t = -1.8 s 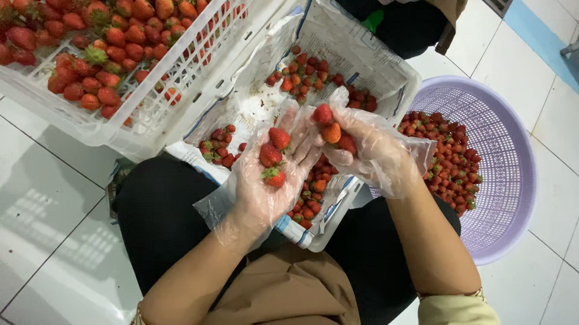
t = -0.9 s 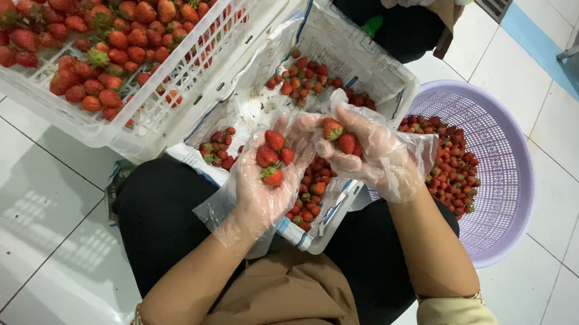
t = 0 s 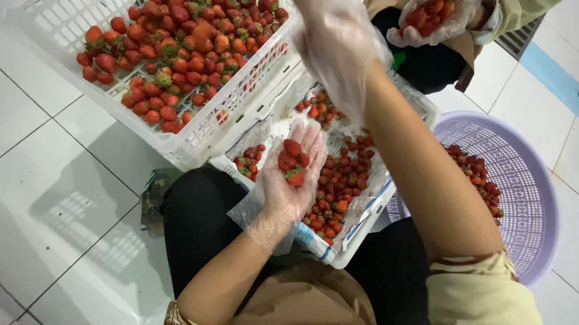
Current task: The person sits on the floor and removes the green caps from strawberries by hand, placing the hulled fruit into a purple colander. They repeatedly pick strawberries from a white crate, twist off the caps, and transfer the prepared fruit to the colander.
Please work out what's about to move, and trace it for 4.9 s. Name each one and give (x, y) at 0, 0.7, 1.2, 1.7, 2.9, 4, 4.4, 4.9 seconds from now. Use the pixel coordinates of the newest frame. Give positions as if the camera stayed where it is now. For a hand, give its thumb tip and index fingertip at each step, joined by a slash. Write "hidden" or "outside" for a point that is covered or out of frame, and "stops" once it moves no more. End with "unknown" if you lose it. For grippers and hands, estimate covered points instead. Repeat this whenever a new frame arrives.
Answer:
red strawberry: (292, 147) (305, 151) (308, 150) (317, 157) hidden hidden hidden hidden
plump red strawberry: (287, 162) (297, 166) (300, 165) (307, 171) (305, 170) (356, 163) hidden hidden
strawberry with green cap: (295, 178) (300, 185) (301, 183) (308, 190) (304, 188) (313, 182) (310, 175) (414, 148)
small red strawberry: (303, 160) (336, 146) (364, 142) (359, 164) hidden hidden hidden hidden
left hand: (280, 143)/(301, 125) (293, 146)/(317, 130) (297, 143)/(323, 128) (303, 154)/(327, 145) (300, 147)/(327, 131) (301, 145)/(333, 134) (268, 150)/(298, 128) (222, 132)/(260, 106)
right hand: (289, 7)/(292, 53) (344, 145)/(342, 147) (374, 133)/(356, 152) (338, 148)/(331, 142) (427, 162)/(443, 146) (361, 175)/(345, 156) (314, 176)/(310, 162) (408, 169)/(405, 167)

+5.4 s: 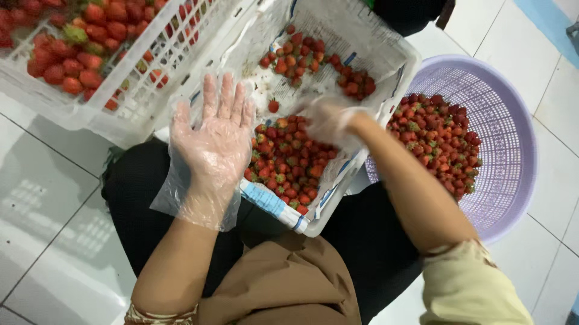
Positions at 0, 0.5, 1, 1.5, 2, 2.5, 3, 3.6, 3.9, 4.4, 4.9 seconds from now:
crimson strawberry: hidden hidden hidden hidden hidden hidden hidden (259, 130) (238, 139) (236, 138) (234, 135)
left hand: (178, 101)/(211, 73) (186, 103)/(220, 80) (192, 102)/(223, 81) (198, 103)/(227, 83) (197, 103)/(225, 83) (198, 102)/(227, 83) (194, 100)/(222, 82) (233, 110)/(264, 100) (224, 104)/(252, 92) (220, 104)/(246, 86) (221, 101)/(246, 84)
right hand: (318, 132)/(297, 113) (298, 143)/(296, 129) (290, 150)/(266, 115) (284, 154)/(285, 145) (287, 159)/(288, 152) (285, 157)/(267, 135) (293, 152)/(278, 134) (244, 143)/(247, 119) (251, 159)/(234, 129) (282, 113)/(281, 107) (278, 166)/(266, 144)

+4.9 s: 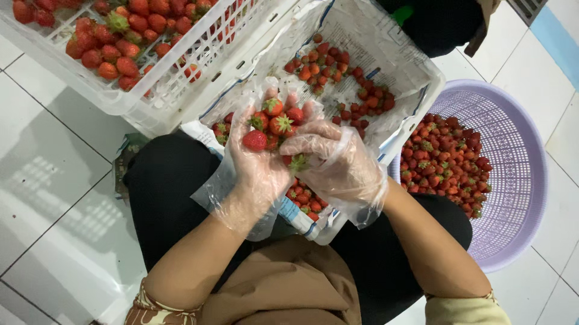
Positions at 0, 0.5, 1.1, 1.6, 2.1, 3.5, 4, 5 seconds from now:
crimson strawberry: (255, 140) (252, 143) (259, 141) (272, 148) stops
strawberry with green cap: (259, 122) (256, 126) (265, 124) (279, 132) (284, 131) (289, 135) (288, 133) (286, 131)
orange-red strawberry: (272, 143) (269, 146) (275, 143) (287, 149) stops
small orange strawberry: (273, 107) (270, 111) (277, 110) (297, 132) (302, 132) (306, 139) (307, 136) (305, 134)
strawberry with star-shaped cap: (280, 125) (277, 129) (293, 140) (306, 148) (309, 150) (309, 158) (310, 155) (309, 153)
small red strawberry: (295, 116) (291, 121) (303, 127) (313, 132) (318, 131) (328, 106) (367, 101) hidden
orange-red strawberry: (291, 133) (290, 140) (312, 141) (335, 141) hidden hidden hidden hidden
leafy red strawberry: (292, 161) (331, 162) hidden hidden hidden hidden hidden hidden
left hand: (247, 106)/(272, 92) (245, 112)/(267, 99) (250, 112)/(281, 96) (270, 114)/(296, 104) (274, 110)/(301, 101) (282, 118)/(315, 109) (281, 117)/(315, 108) (277, 117)/(313, 107)
right hand: (297, 174)/(288, 151) (335, 164)/(311, 158) (295, 139)/(279, 117) (331, 153)/(338, 129) (320, 140)/(319, 119) (326, 119)/(320, 108) (370, 104)/(363, 97) (330, 135)/(335, 127)

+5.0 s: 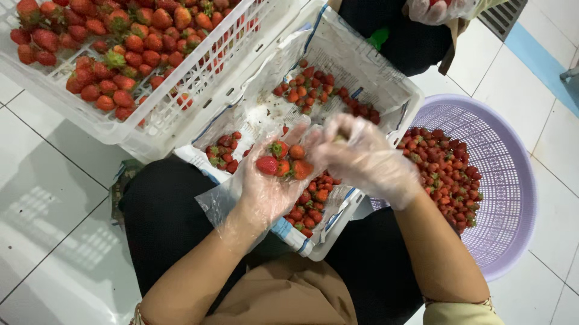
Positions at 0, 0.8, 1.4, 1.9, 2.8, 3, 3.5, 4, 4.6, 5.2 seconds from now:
crimson strawberry: (267, 165) (250, 164) (250, 165) (250, 164) (261, 168) (261, 166) (259, 165) (265, 165) (261, 160) (254, 159)
strawberry with green cap: (279, 150) (261, 146) (262, 145) (262, 145) (276, 149) (278, 146) (278, 148) (287, 149) (321, 117) (303, 78)
orange-red strawberry: (283, 168) (270, 165) (270, 165) (270, 165) (280, 169) (280, 169) (277, 168) (282, 168) (277, 164) (269, 162)
small orange strawberry: (297, 152) (281, 143) (283, 153) (282, 153) (293, 158) (293, 153) (323, 137) (329, 138) (336, 139) hidden
strawberry with star-shaped cap: (301, 169) (342, 125) (380, 101) (395, 98) hidden hidden hidden hidden hidden hidden
small red strawberry: hidden (351, 150) (386, 130) (401, 127) hidden hidden hidden hidden hidden hidden
left hand: (270, 138)/(302, 126) (252, 135)/(280, 113) (249, 132)/(285, 111) (251, 132)/(286, 111) (265, 134)/(302, 115) (266, 141)/(296, 121) (263, 136)/(290, 115) (272, 137)/(296, 126) (261, 134)/(290, 120) (249, 137)/(274, 119)
right hand: (319, 152)/(323, 144) (345, 110)/(320, 134) (399, 95)/(381, 92) (437, 91)/(393, 92) (297, 173)/(289, 144) (298, 165)/(290, 147) (333, 124)/(318, 124) (297, 159)/(292, 137) (322, 116)/(323, 135) (306, 65)/(292, 74)

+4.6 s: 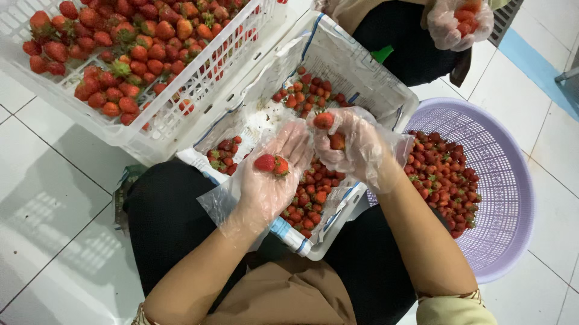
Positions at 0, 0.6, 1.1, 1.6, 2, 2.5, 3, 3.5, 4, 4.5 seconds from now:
crimson strawberry: (265, 162) (258, 162) (261, 161) (334, 117) (334, 122) (293, 139) (289, 129) (289, 129) (283, 131) (301, 142)
strawberry with green cap: (323, 120) (306, 84) hidden hidden hidden hidden hidden hidden hidden hidden
orange-red strawberry: (280, 166) (273, 164) (276, 165) (279, 166) (280, 168) (281, 172) (279, 163) (293, 148) (283, 149) (301, 157)
left hand: (266, 138)/(293, 124) (254, 140)/(277, 123) (264, 138)/(287, 127) (272, 138)/(297, 123) (274, 136)/(303, 124) (275, 139)/(295, 139) (273, 133)/(306, 127) (274, 132)/(296, 120) (269, 134)/(295, 120) (282, 141)/(307, 132)
right hand: (324, 118)/(325, 137) (308, 71)/(295, 80) (268, 166)/(257, 137) (353, 107)/(325, 128) (351, 112)/(329, 131) (330, 127)/(323, 130) (300, 172)/(300, 160) (300, 154)/(301, 164) (317, 129)/(314, 133) (283, 165)/(285, 135)

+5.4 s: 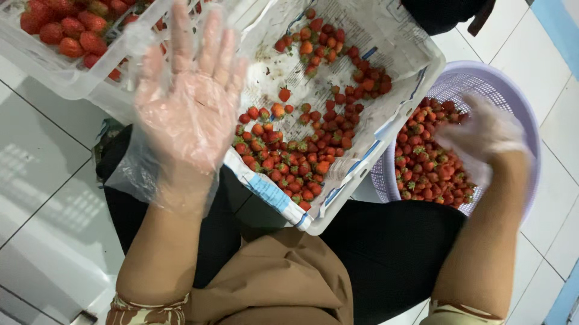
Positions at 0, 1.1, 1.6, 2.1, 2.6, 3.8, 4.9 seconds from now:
red strawberry: hidden hidden hidden hidden hidden (286, 111) (322, 74)
left hand: (146, 50)/(174, 0) (148, 42)/(184, 3) (142, 47)/(174, 5) (137, 44)/(165, 3) (141, 43)/(170, 2) (264, 90)/(288, 73) (264, 93)/(294, 75)
right hand: (444, 129)/(456, 93) (240, 137)/(257, 134) (264, 161)/(267, 156) (260, 169)/(258, 158) (254, 165)/(251, 159) (307, 114)/(292, 104) (308, 98)/(312, 69)

